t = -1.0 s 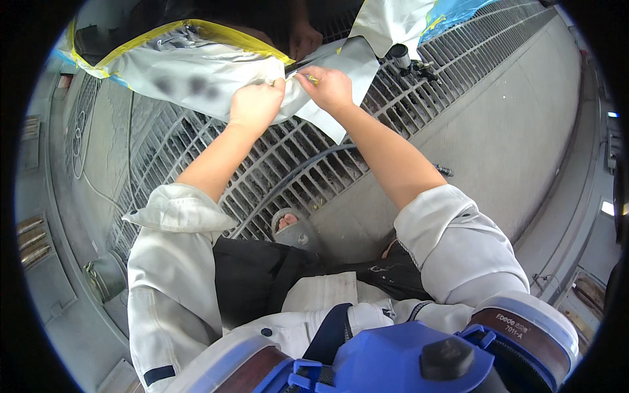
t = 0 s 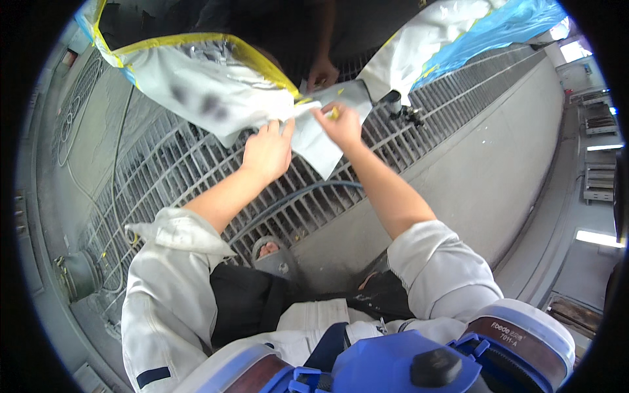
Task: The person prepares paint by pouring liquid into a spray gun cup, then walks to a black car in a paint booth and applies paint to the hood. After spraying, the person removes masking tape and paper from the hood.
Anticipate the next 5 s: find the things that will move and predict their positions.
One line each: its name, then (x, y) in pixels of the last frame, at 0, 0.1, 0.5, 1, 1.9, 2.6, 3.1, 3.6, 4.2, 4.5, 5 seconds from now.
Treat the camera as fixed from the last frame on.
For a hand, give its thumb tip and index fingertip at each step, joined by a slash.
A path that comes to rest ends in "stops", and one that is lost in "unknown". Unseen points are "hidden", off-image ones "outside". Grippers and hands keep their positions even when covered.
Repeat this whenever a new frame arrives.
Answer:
small piece of yellow masking tape: (333, 114) (324, 124) (349, 156) (367, 134) (394, 137) (404, 126) (407, 138) (405, 139) (388, 142) (368, 191) (416, 190)
left hand: (286, 148)/(288, 125) (293, 153)/(294, 139) (333, 152)/(339, 146) (344, 145)/(350, 132) (376, 152)/(375, 143) (389, 147)/(390, 138) (395, 151)/(396, 144) (392, 151)/(395, 142) (232, 213)/(230, 210) (198, 292)/(189, 296) (225, 244)/(220, 245)
right hand: (312, 113)/(325, 114) (313, 128)/(317, 120) (348, 163)/(345, 147) (368, 137)/(368, 125) (405, 161)/(397, 124) (410, 140)/(407, 134) (424, 158)/(401, 130) (406, 152)/(400, 136) (387, 145)/(386, 147) (371, 192)/(373, 194) (410, 195)/(416, 193)

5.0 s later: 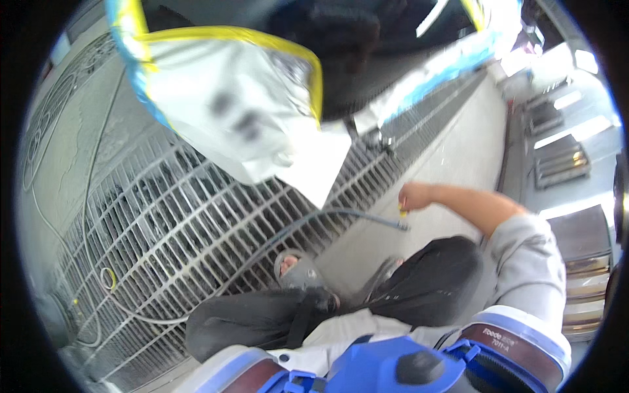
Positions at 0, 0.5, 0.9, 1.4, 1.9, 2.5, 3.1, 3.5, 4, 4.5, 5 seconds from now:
small piece of yellow masking tape: (403, 207) (405, 228) (351, 239) (339, 231) (375, 230) (320, 247) (297, 275) (364, 212) (413, 168) (419, 161) (390, 150)
left hand: (213, 289)/(206, 291) (202, 281)/(198, 284) (198, 293)/(197, 295) (197, 315)/(198, 315) (199, 337)/(203, 336) (194, 327)/(203, 306) (289, 284)/(281, 268) (353, 223)/(348, 215) (407, 175)/(405, 171) (412, 167)/(404, 163) (379, 160)/(372, 155)
right hand: (399, 213)/(403, 211) (402, 229)/(402, 232) (353, 243)/(352, 246) (342, 238)/(344, 235) (376, 232)/(381, 235) (325, 253)/(325, 249) (306, 283)/(310, 276) (379, 221)/(375, 218) (427, 182)/(422, 150) (419, 173)/(414, 157) (385, 168)/(384, 158)

